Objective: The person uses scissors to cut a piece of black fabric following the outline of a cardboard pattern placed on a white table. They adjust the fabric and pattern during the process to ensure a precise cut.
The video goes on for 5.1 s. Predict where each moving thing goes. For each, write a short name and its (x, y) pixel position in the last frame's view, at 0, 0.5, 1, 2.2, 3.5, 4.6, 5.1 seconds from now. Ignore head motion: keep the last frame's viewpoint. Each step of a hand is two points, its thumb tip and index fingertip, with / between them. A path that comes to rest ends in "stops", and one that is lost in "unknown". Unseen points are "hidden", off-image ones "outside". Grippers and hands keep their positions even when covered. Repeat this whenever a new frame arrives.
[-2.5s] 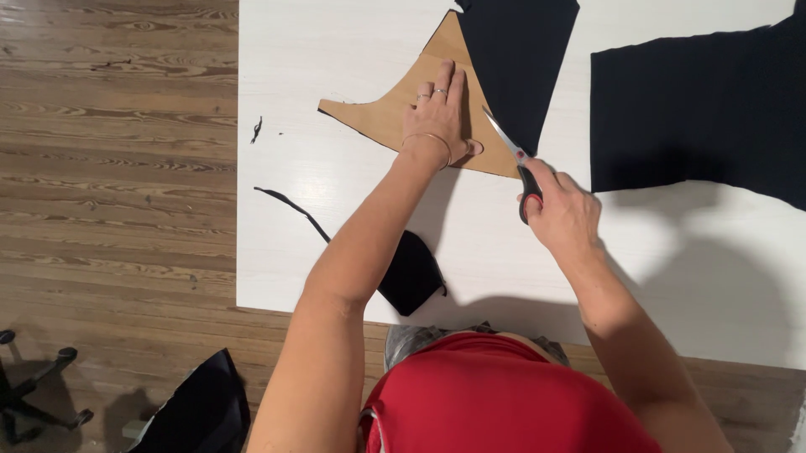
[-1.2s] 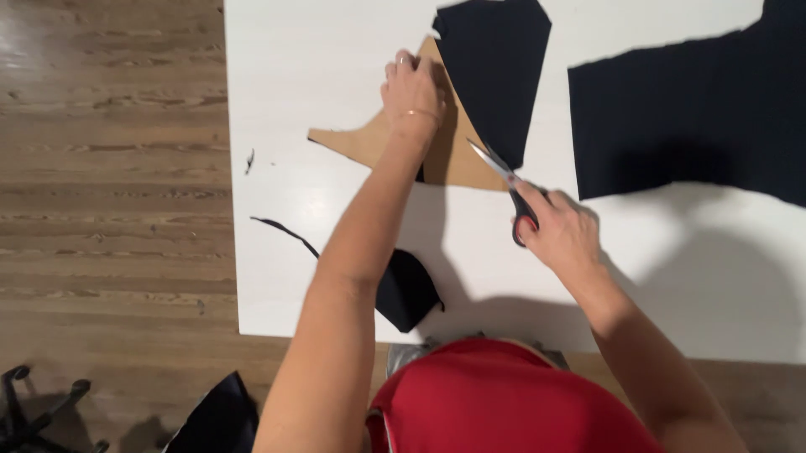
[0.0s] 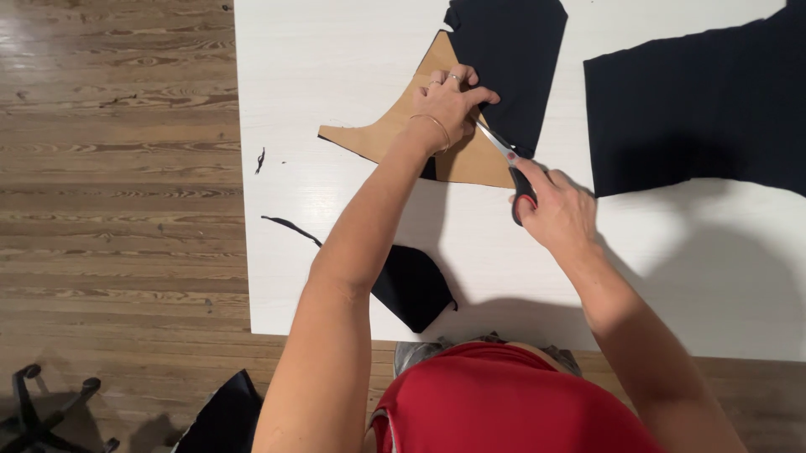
scissors with red and black handles: (511, 159) (506, 148) (504, 140) (490, 127) (493, 118) (486, 109) (479, 98)
wedge-shaped black fabric offcut: (511, 65) (513, 60) (512, 58) (510, 56) (512, 51) stops
left hand: (462, 120)/(495, 104) (460, 122)/(492, 97) (457, 109)/(477, 77) (445, 106)/(467, 31) (445, 79)/(469, 40) (448, 72)/(476, 57) (434, 69)/(459, 6)
right hand: (530, 199)/(519, 157) (524, 189)/(512, 147) (519, 182)/(511, 142) (495, 169)/(493, 131) (499, 165)/(498, 123) (503, 151)/(493, 107) (494, 142)/(486, 95)

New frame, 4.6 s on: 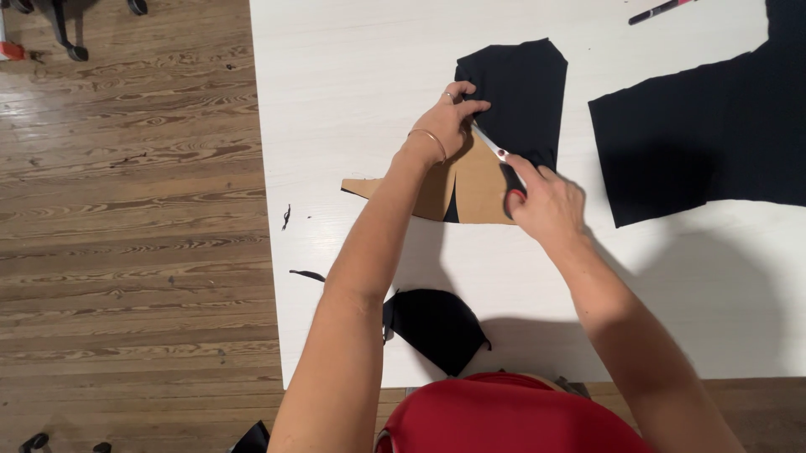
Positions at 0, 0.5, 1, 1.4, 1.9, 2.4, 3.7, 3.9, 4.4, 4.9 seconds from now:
scissors with red and black handles: (504, 156) (497, 147) (492, 139) (485, 131) (483, 128) (480, 120) (570, 115) stops
wedge-shaped black fabric offcut: (519, 98) (517, 97) (516, 95) (517, 94) (559, 76) stops
left hand: (461, 122)/(487, 107) (450, 122)/(470, 66) (447, 124)/(468, 62) (446, 127)/(467, 62) (453, 123)/(451, 81) (446, 122)/(448, 84) (424, 205)/(425, 175) (424, 207)/(424, 180) (319, 223)/(330, 190) (365, 200)/(361, 178)
right hand: (524, 194)/(511, 155) (515, 186)/(504, 144) (509, 176)/(496, 134) (505, 169)/(492, 129) (494, 167)/(487, 130) (498, 158)/(485, 118) (540, 172)/(537, 145) (456, 232)/(465, 184) (670, 208)/(691, 176) (579, 235)/(582, 222)

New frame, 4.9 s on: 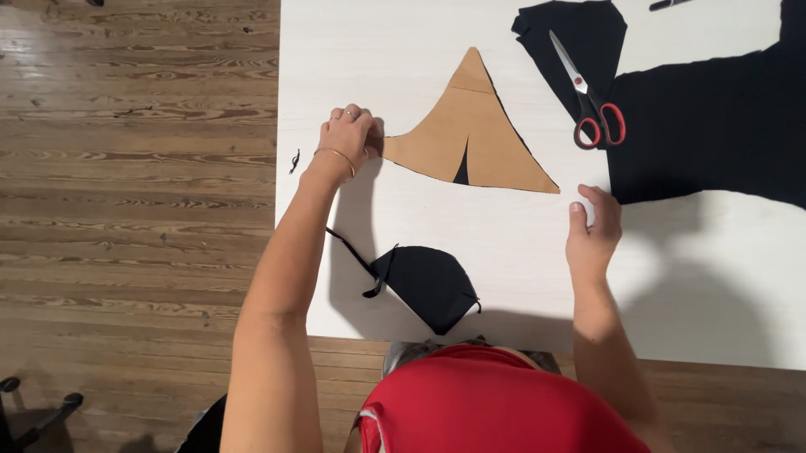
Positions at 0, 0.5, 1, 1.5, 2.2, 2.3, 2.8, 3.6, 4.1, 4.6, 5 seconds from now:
brown cardboard pattern: (466, 128) (392, 105) (448, 95) (463, 110) (466, 124) (466, 125) (466, 121) (465, 123) (459, 132) (456, 142) (461, 142)
left hand: (371, 155)/(369, 132) (331, 96)/(331, 86) (362, 115)/(368, 111) (368, 121)/(376, 113) (380, 142)/(385, 136) (381, 142)/(383, 133) (359, 139)/(355, 131) (361, 142)/(353, 132) (365, 180)/(370, 164) (470, 162)/(456, 107) (475, 165)/(459, 114)
right hand: (577, 203)/(581, 189) (571, 201)/(578, 190) (543, 182)/(559, 163) (520, 181)/(538, 156) (526, 185)/(534, 170) (524, 187)/(531, 173) (534, 192)/(565, 156) (529, 186)/(529, 183) (539, 175)/(537, 171) (543, 167)/(537, 167) (591, 132)/(598, 117)

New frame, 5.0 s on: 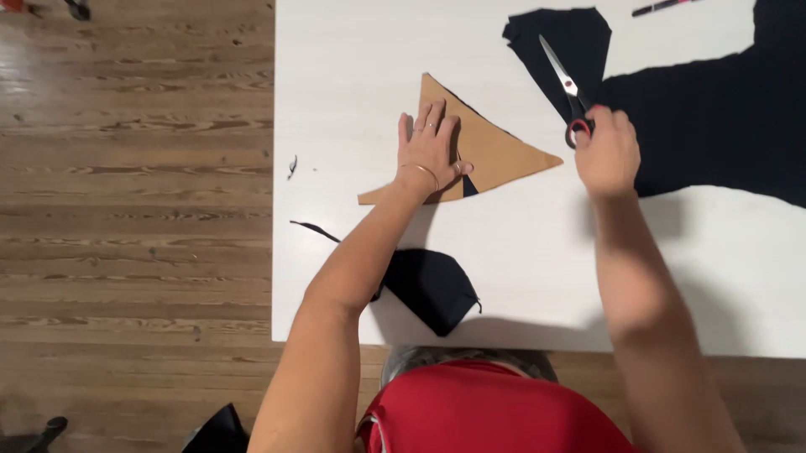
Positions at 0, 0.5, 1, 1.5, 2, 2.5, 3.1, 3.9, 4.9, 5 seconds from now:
scissors with red and black handles: (572, 91) (600, 90) (556, 241) (506, 234) (498, 223) (493, 214) (487, 209) (476, 197) (466, 187) (465, 184)
triangular black fabric piece: (469, 187) (473, 195) (477, 190) (467, 190) (464, 187) (463, 183) (461, 182) (456, 183) (451, 182) (450, 182)
left hand: (473, 171)/(457, 121) (470, 168)/(466, 133) (459, 163)/(466, 132) (435, 159)/(464, 131) (436, 164)/(462, 131) (430, 166)/(462, 129) (418, 155)/(456, 126) (412, 153)/(451, 121) stops
right hand: (583, 137)/(590, 123) (588, 137)/(611, 100) (570, 267)/(558, 243) (516, 262)/(509, 238) (506, 251)/(503, 228) (505, 248)/(499, 222) (498, 243)/(494, 218) (492, 231)/(484, 207) (470, 218)/(473, 197) (474, 219)/(473, 195)

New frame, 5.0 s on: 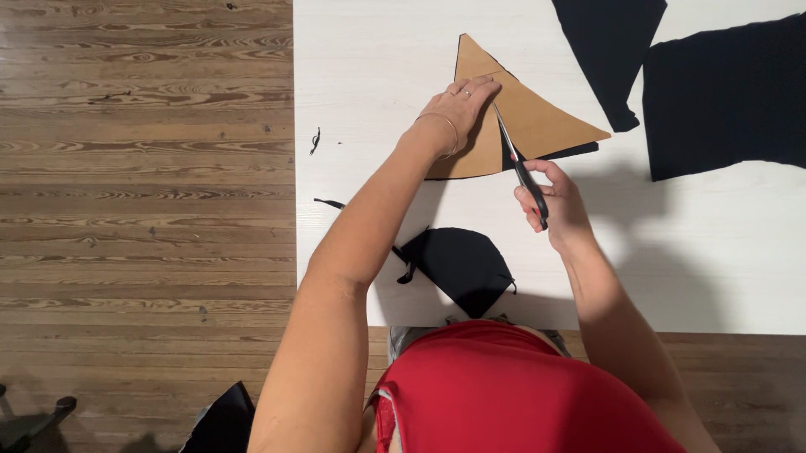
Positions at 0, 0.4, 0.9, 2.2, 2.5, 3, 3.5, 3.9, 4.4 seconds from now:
scissors with red and black handles: (518, 161) (541, 189) (596, 215) (618, 194) (618, 201) (578, 219) (577, 218) (575, 218) (572, 229)
brown cardboard pattern: (495, 111) (501, 112) (502, 118) stops
left hand: (452, 126)/(496, 85) (454, 125)/(501, 99) (476, 142)/(506, 110) (469, 141)/(512, 119) (463, 133)/(516, 113) (458, 129)/(509, 122) (477, 137)/(509, 119) (472, 140)/(512, 125) (476, 143)/(514, 139)
right hand: (526, 199)/(523, 173) (557, 228)/(546, 197) (584, 252)/(592, 219) (611, 230)/(615, 199) (610, 237)/(614, 206) (580, 259)/(582, 220) (578, 258)/(577, 223) (583, 256)/(575, 223) (574, 270)/(572, 236)

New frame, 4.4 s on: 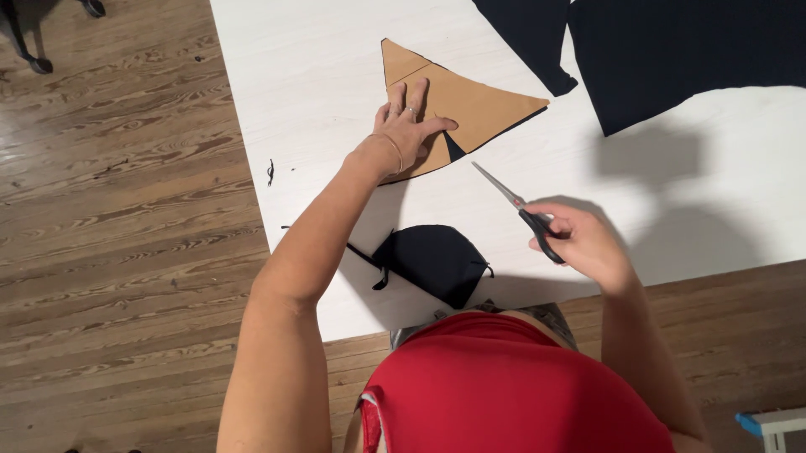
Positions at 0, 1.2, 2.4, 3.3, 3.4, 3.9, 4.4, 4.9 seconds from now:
scissors with red and black handles: (521, 206) (470, 216) (459, 193) (459, 186) (460, 186) (457, 181) (456, 178) (454, 170)
left hand: (416, 144)/(452, 131) (427, 158)/(428, 123) (461, 216)/(445, 169) (460, 216)/(446, 170) (460, 217)/(446, 170) stops
right hand: (531, 247)/(523, 213) (467, 251)/(471, 222) (458, 222)/(463, 200) (459, 215)/(465, 191) (459, 215)/(465, 190) (457, 212)/(463, 187) (454, 207)/(460, 181) (454, 199)/(461, 175)

